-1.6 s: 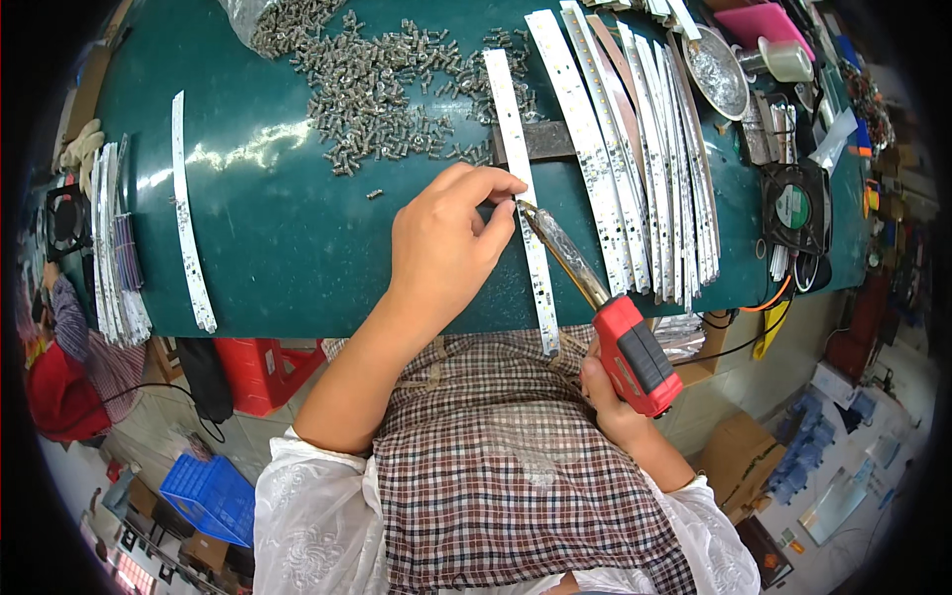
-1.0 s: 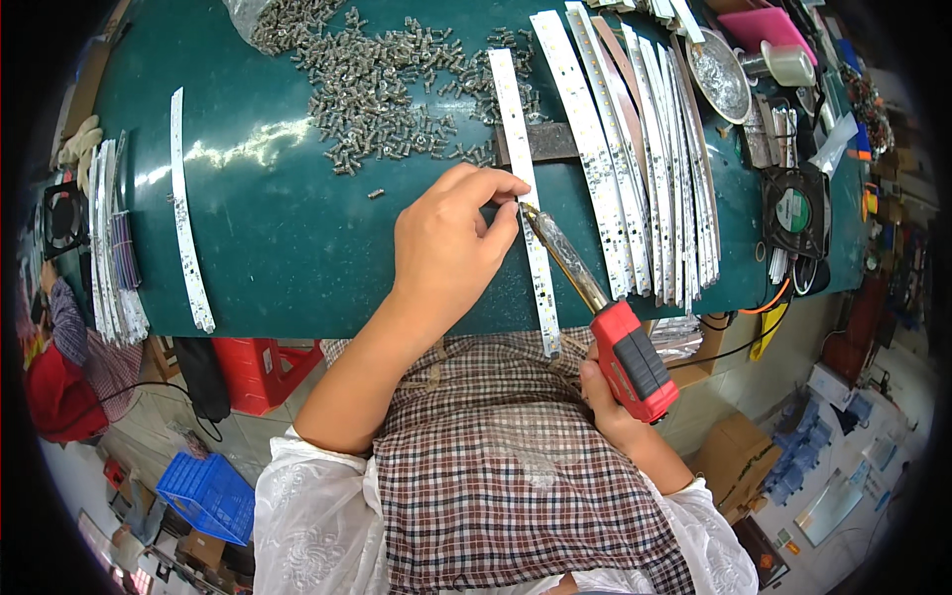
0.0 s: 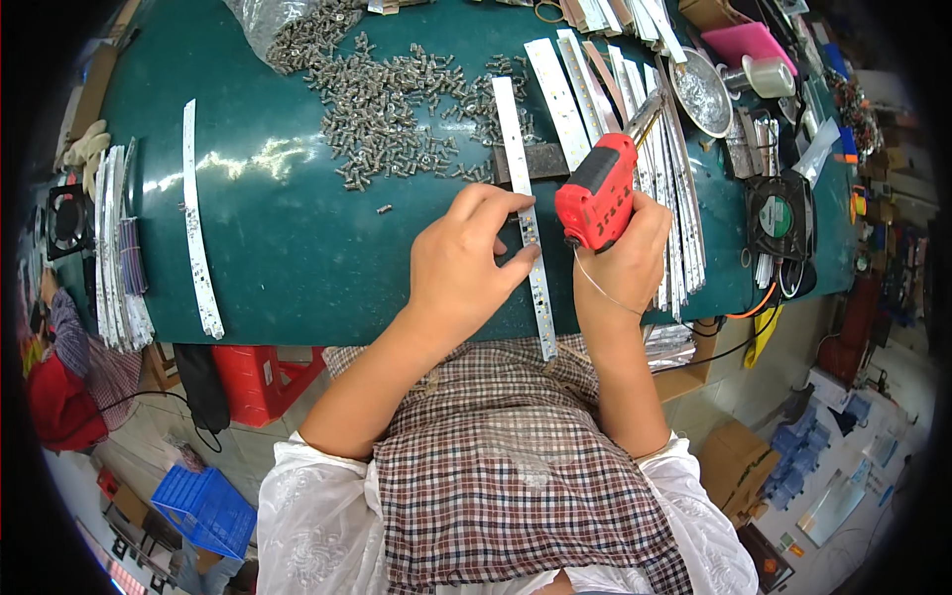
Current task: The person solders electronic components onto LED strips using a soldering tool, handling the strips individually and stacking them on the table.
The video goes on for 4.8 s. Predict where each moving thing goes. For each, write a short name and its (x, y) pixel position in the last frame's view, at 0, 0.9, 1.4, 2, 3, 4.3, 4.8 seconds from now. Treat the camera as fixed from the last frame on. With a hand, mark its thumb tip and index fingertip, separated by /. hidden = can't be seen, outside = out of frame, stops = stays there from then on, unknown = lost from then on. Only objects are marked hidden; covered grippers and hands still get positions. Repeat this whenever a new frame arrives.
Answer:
red soldering gun: (604, 181) (731, 235) (738, 256) (736, 268) (705, 259) (642, 253) (644, 255)
white LED strip: (528, 220) (193, 225) stops
white LED strip: hidden (660, 157) (669, 166) (663, 178) (620, 194) (536, 216) (542, 219)
small cylindrical capacitor: (512, 219) (183, 212) stops
small cylindrical capacitor: hidden hidden hidden hidden (358, 134) (526, 240) (529, 241)
left hand: (523, 249)/(524, 208) (194, 232)/(168, 193) (189, 226)/(169, 204) (337, 158)/(323, 159) (350, 149)/(351, 132) (515, 241)/(512, 219) (516, 240)/(512, 222)
right hand: (585, 223)/(628, 194) (637, 251)/(677, 233) (638, 267)/(685, 243) (633, 285)/(685, 247) (594, 290)/(647, 249) (534, 312)/(580, 258) (538, 312)/(587, 259)

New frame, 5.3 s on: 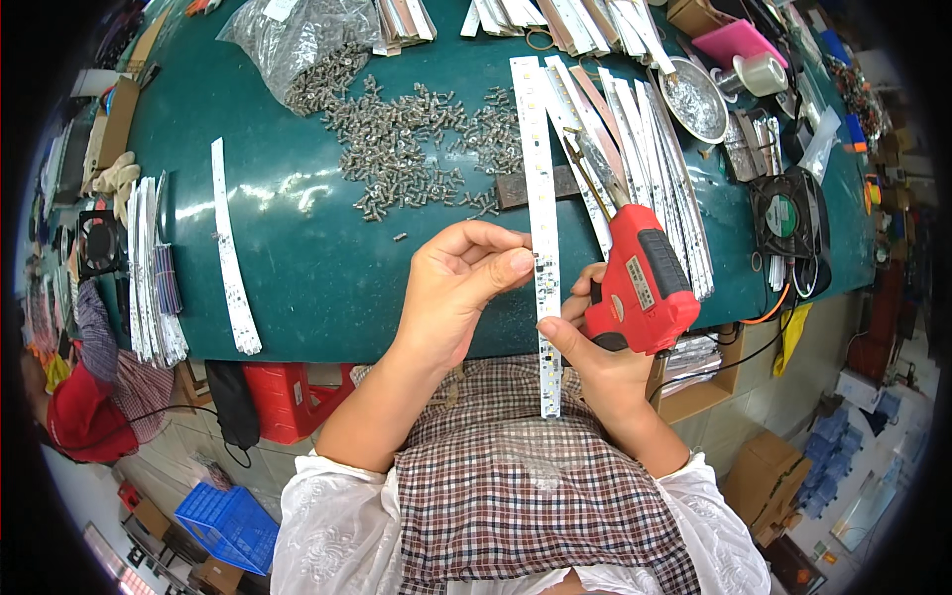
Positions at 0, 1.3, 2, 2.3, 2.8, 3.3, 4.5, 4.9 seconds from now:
red soldering gun: (641, 263) (665, 340) (626, 350) (626, 350) (627, 355) (637, 355) (645, 165) (637, 176)
white LED strip: (544, 238) (518, 233) (516, 233) (514, 231) (514, 231) (514, 232) (519, 226) (287, 234)
small cylindrical capacitor: (533, 254) (502, 234) (509, 236) hidden hidden hidden (512, 238) (290, 227)
left hand: (522, 256)/(516, 239) (499, 241)/(491, 223) (501, 245)/(510, 224) (502, 244)/(511, 223) (502, 243)/(511, 223) (502, 244)/(511, 223) (526, 263)/(520, 219) (310, 251)/(295, 204)
right hand: (543, 322)/(586, 274) (602, 365)/(616, 347) (581, 385)/(587, 367) (582, 384)/(588, 369) (582, 383)/(586, 367) (588, 385)/(593, 371) (625, 215)/(661, 184) (619, 224)/(649, 192)

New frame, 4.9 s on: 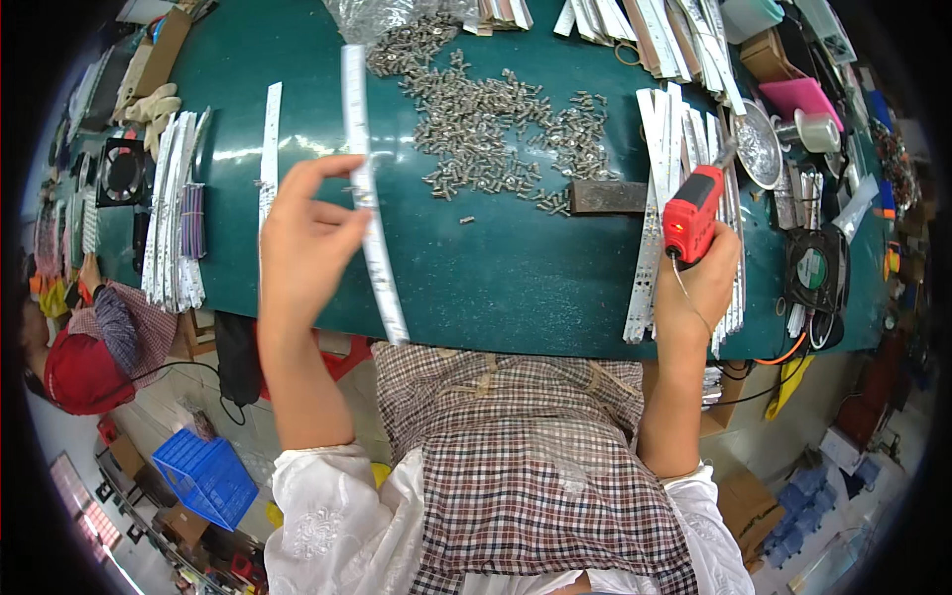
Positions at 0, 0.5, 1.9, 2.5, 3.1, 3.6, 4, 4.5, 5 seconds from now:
red soldering gun: (695, 205) (750, 235) (732, 292) (709, 288) (708, 293) (709, 299) (711, 316) (695, 298) (693, 371)
white LED strip: (364, 196) (270, 197) stops
white LED strip: hidden (689, 229) (637, 253) (613, 262) (611, 267) (613, 268) (613, 262) (608, 259) (591, 247)
small cylindrical capacitor: (347, 189) (258, 184) hidden hidden hidden hidden hidden hidden hidden
small cylindrical capacitor: hidden hidden hidden (602, 283) (600, 292) (601, 291) (604, 287) (599, 275) (576, 246)
left hand: (363, 218)/(356, 166) (265, 198)/(250, 159) (555, 234)/(562, 217) (591, 279)/(592, 267) (594, 289)/(588, 261) (596, 289)/(591, 262) (598, 284)/(595, 261) (593, 272)/(592, 257) (563, 252)/(568, 225)
right hand: (669, 246)/(704, 223) (689, 259)/(731, 242) (638, 316)/(685, 287) (613, 321)/(655, 286) (615, 325)/(659, 292) (608, 334)/(654, 294) (604, 332)/(652, 303) (601, 318)/(645, 290) (631, 384)/(642, 371)

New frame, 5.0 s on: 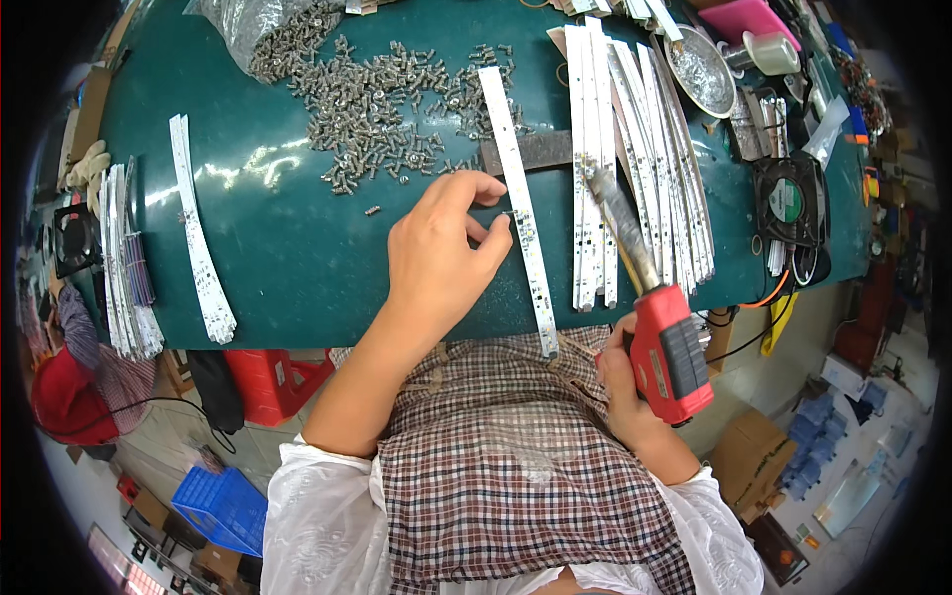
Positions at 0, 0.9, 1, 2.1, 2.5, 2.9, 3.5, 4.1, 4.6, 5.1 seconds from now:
red soldering gun: (665, 333) (622, 345) (621, 345) (623, 346) (669, 351) (650, 197) (650, 160) (751, 246) (747, 263) (734, 276)
white LED strip: (524, 213) (523, 211) (522, 211) (522, 210) (522, 211) (524, 213) (521, 199) (199, 230) stops
white LED strip: hidden hidden hidden hidden hidden hidden hidden (673, 166) (656, 175) (634, 189)
left hand: (494, 223)/(494, 193) (502, 220)/(512, 198) (500, 221)/(511, 199) (503, 219)/(513, 197) (503, 220)/(514, 198) (503, 223)/(511, 198) (524, 242)/(520, 196) (202, 233)/(180, 195) (348, 216)/(337, 207) (376, 173)/(366, 173)
right hand: (596, 355)/(606, 339) (582, 368)/(589, 350) (584, 366)/(590, 348) (585, 364)/(592, 350) (609, 364)/(617, 352) (619, 238)/(662, 204) (623, 212)/(662, 177) (651, 257)/(697, 231) (635, 282)/(692, 247) (617, 298)/(672, 253)

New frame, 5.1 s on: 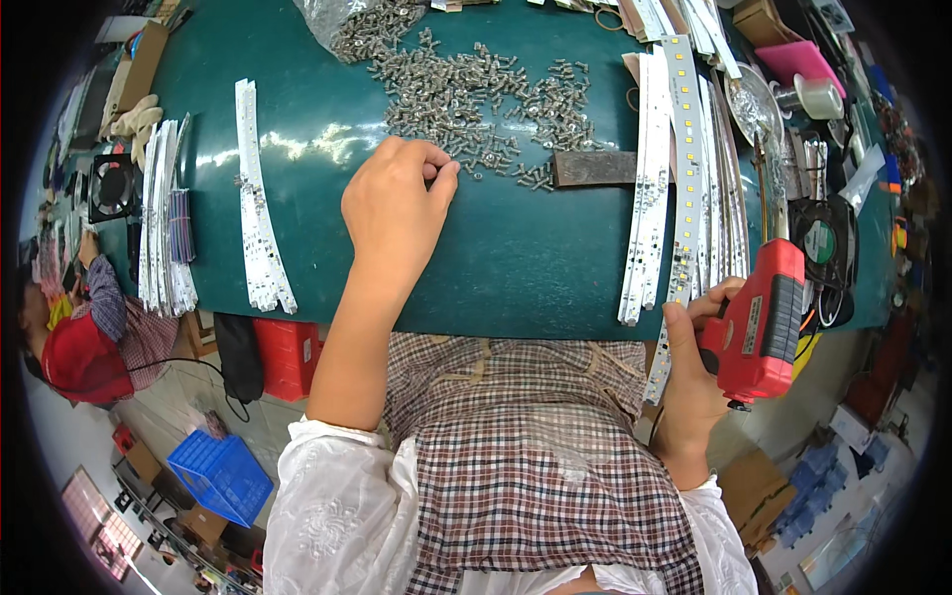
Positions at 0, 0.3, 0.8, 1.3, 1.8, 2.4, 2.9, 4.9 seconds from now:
red soldering gun: (768, 305) (753, 292) (721, 278) (712, 282) (709, 286) (685, 299) (700, 339) (666, 365)
white LED strip: (687, 216) (672, 225) (631, 236) (621, 235) (617, 246) (607, 243) (583, 221) hidden
small cylindrical capacitor: hidden (450, 163) (601, 254) (604, 261) (600, 257) (597, 248) (573, 217) hidden
left hand: (447, 168)/(437, 166) (449, 172)/(440, 163) (592, 248)/(595, 237) (591, 255)/(597, 246) (590, 250)/(594, 250) (593, 241)/(591, 242) (566, 224)/(555, 211) unknown
right hand: (661, 315)/(714, 278) (652, 311)/(701, 275) (618, 314)/(664, 278) (611, 318)/(658, 282) (605, 324)/(654, 285) (591, 318)/(641, 288) (633, 354)/(652, 341) (623, 375)/(635, 365)

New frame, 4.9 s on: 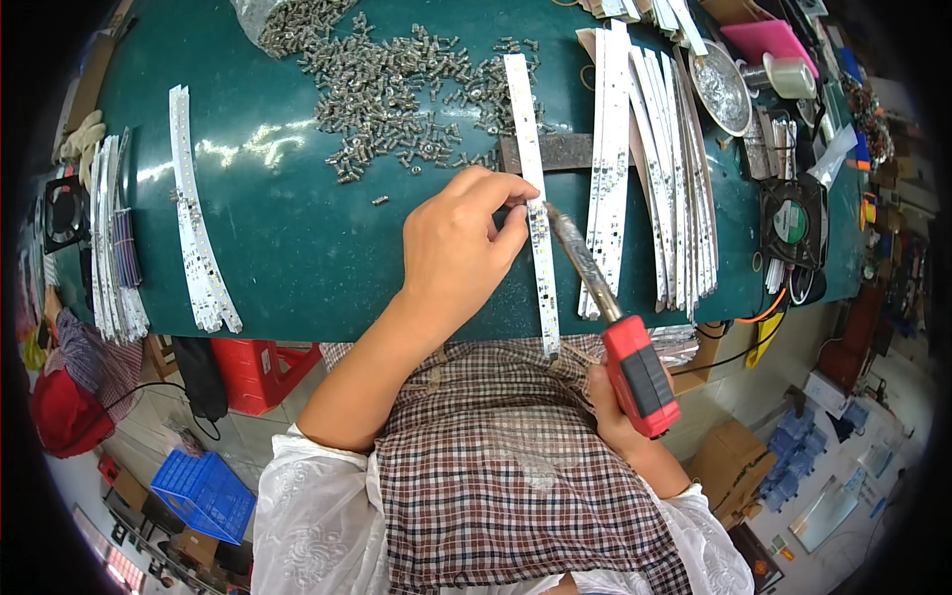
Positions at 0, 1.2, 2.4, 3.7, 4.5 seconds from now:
red soldering gun: (634, 357) (700, 255) (665, 172) (722, 268) (684, 275)
white LED strip: hidden (539, 209) (189, 206) stops
white LED strip: hidden hidden (610, 164) (632, 197) (570, 228)
right hand: (589, 369)/(601, 359) (642, 269)/(681, 252) (610, 210)/(665, 187) (608, 293)/(664, 246) (565, 321)/(618, 273)

